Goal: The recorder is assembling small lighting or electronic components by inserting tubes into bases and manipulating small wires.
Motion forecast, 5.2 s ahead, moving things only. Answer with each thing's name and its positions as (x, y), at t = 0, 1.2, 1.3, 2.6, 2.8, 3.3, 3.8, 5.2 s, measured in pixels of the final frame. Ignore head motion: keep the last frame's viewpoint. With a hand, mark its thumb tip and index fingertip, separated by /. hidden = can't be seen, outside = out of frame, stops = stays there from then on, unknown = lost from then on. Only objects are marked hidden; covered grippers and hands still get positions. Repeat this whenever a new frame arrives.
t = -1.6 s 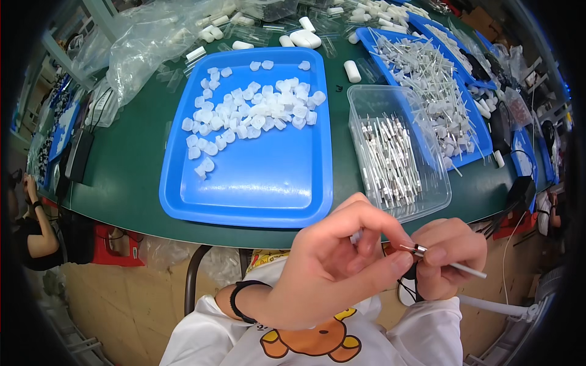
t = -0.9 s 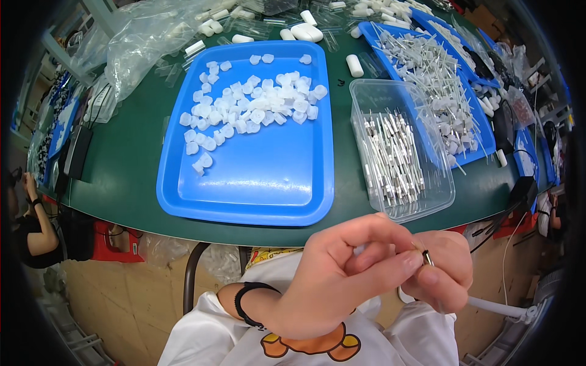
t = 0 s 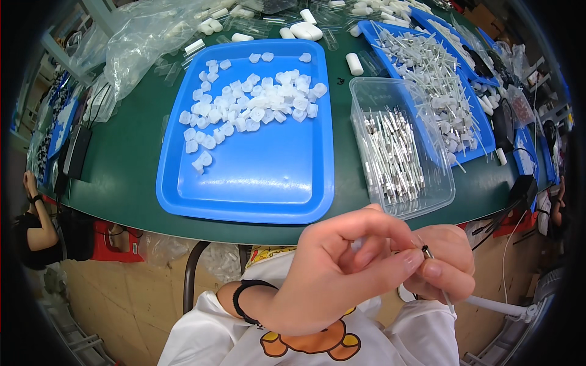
thin white tube with metal end and wires: (438, 274) (426, 268) (426, 267) (436, 273) (435, 273) (446, 272) (458, 276) (454, 271)
translucent white plastic base: (356, 244) (353, 238) (353, 238) (351, 242) (348, 243) (350, 238) (357, 224) (365, 226)
left hand: (402, 266)/(403, 252) (394, 245)/(392, 238) (394, 246)/(393, 239) (400, 256)/(395, 239) (398, 257)/(395, 241) (369, 238)/(396, 218) (359, 231)/(353, 174) (353, 238)/(372, 199)
right hand: (392, 263)/(425, 261) (381, 250)/(408, 250) (382, 249)/(411, 251) (377, 262)/(407, 260) (372, 263)/(406, 261) (386, 269)/(417, 259) (402, 278)/(431, 267) (394, 281)/(439, 259)

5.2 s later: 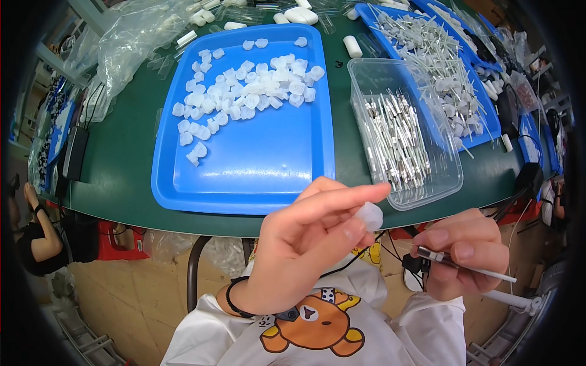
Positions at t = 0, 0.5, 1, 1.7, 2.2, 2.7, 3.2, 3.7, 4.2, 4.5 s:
thin white tube with metal end and wires: (464, 266) (443, 278) (441, 277) (439, 279) (437, 279) (436, 289) (431, 284) (448, 203) (440, 201) (435, 199)
translucent white plastic base: (368, 217) (383, 236) (381, 232) (380, 237) (373, 243) (375, 245) (379, 258) (411, 235) stops
left hand: (354, 230)/(374, 187) (373, 255)/(383, 209) (373, 253)/(384, 206) (373, 256)/(381, 213) (371, 258)/(377, 225) (373, 254)/(384, 228) (381, 281)/(384, 234) (379, 256)/(389, 202) (393, 246)/(401, 218) (391, 241)/(400, 220)
right hand: (400, 276)/(449, 254) (394, 273)/(430, 258) (395, 270)/(429, 255) (388, 277)/(421, 257) (385, 281)/(416, 261) (391, 282)/(422, 267) (390, 280)/(410, 269) (440, 210)/(429, 208) (441, 202)/(420, 213) (438, 200)/(417, 214)

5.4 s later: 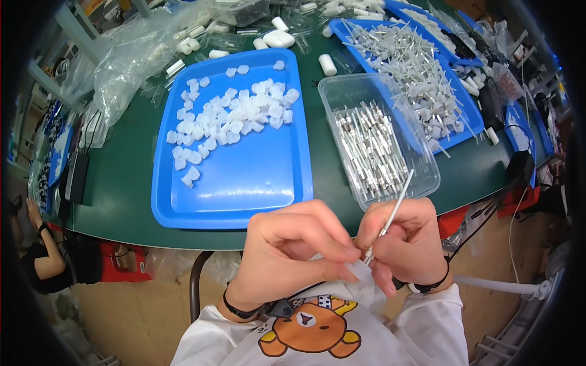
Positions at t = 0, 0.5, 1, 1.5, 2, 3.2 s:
thin white tube with metal end and wires: (389, 220) (501, 75) hidden hidden hidden hidden
translucent white plastic base: (359, 270) (468, 56) hidden hidden hidden hidden
left hand: (349, 275)/(351, 258) (226, 162)/(205, 131) (224, 166)/(216, 148) (211, 167)/(212, 153) (203, 161)/(203, 151) (250, 174)/(247, 160)
right hand: (372, 249)/(365, 241) (482, 78)/(483, 59) (378, 166)/(381, 139) (369, 168)/(373, 154) (374, 191)/(383, 165) (356, 207)/(376, 174)

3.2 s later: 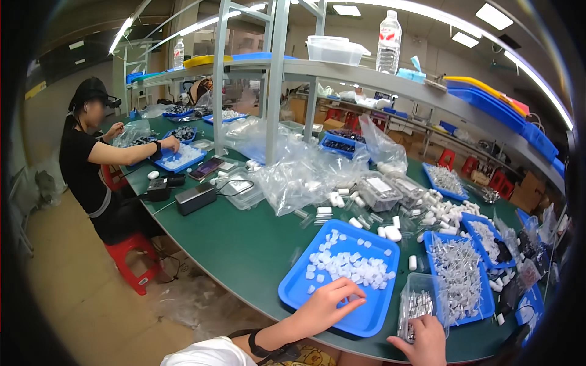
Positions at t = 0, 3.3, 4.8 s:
thin white tube with metal end and wires: hidden (422, 340) (407, 347)
translucent white plastic base: hidden (385, 314) (367, 321)
left hand: (361, 303)/(362, 296) (381, 321)/(390, 309) (375, 340)/(380, 328)
right hand: (398, 339)/(415, 325) (415, 344)/(422, 326) (397, 348)/(401, 350)

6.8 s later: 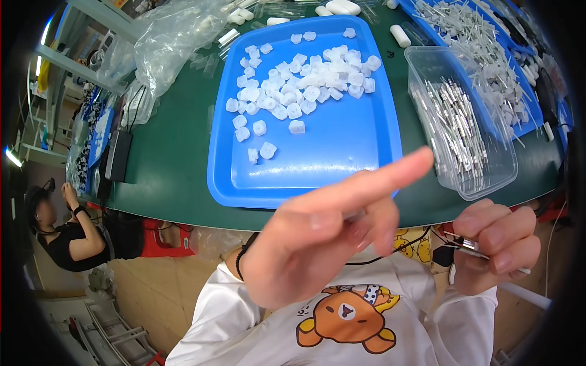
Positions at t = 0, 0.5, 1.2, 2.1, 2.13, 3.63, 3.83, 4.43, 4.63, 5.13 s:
thin white tube with metal end and wires: (490, 255) (479, 277) (490, 284) (484, 292) (484, 292) (470, 272) (473, 275) (484, 187) (478, 191) (473, 197)
translucent white plastic base: (353, 216) (405, 224) (421, 251) (418, 256) (418, 256) (412, 230) (416, 237) (439, 218) (434, 227) (439, 241)
left hand: (358, 225)/(398, 159) (391, 248)/(394, 165) (406, 286)/(411, 225) (409, 265)/(421, 236) (409, 265)/(420, 235) (421, 240)/(415, 223) (425, 245)/(418, 227) (412, 244)/(415, 184) (411, 256)/(416, 197) (410, 243)/(414, 214)
right hand: (457, 274)/(488, 265) (451, 291)/(485, 292) (444, 284)/(519, 281) (444, 285)/(506, 291) (444, 283)/(504, 292) (429, 271)/(467, 269) (432, 270)/(464, 269) (479, 192)/(478, 171) (473, 197)/(469, 177) (472, 206)/(460, 183)

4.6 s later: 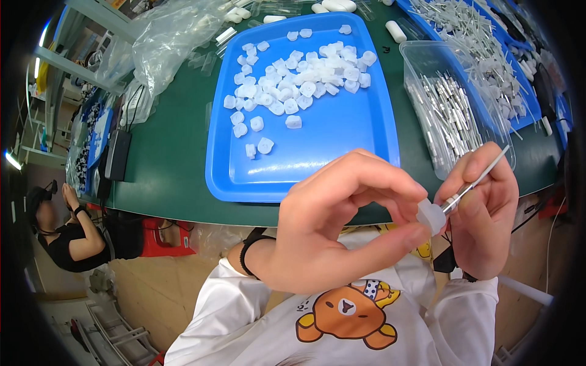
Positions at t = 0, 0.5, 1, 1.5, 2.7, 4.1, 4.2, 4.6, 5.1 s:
thin white tube with metal end and wires: (475, 181) (470, 188) (469, 191) (485, 207) hidden hidden hidden hidden hidden
translucent white plastic base: (431, 217) (437, 231) (422, 230) (409, 223) hidden hidden hidden hidden hidden
thin white tube with metal end and wires: hidden hidden hidden hidden hidden (522, 203) (517, 202) (506, 202) (470, 245)
translucent white plastic base: hidden hidden hidden hidden hidden (392, 227) (371, 226) (375, 191) (367, 201)
left hand: (409, 246)/(413, 187) (407, 234)/(411, 204) (404, 230)/(406, 202) (395, 215)/(392, 192) (314, 152)/(319, 136) (399, 244)/(395, 198) (395, 245)/(397, 214) (394, 207)/(407, 190) (399, 243)/(411, 217)
right hand: (470, 186)/(466, 168) (469, 196)/(457, 174) (456, 200)/(465, 178) (448, 226)/(465, 199) (441, 123)/(439, 95) (494, 228)/(477, 205) (491, 232)/(473, 205) (479, 225)/(471, 195) (417, 249)/(442, 217)

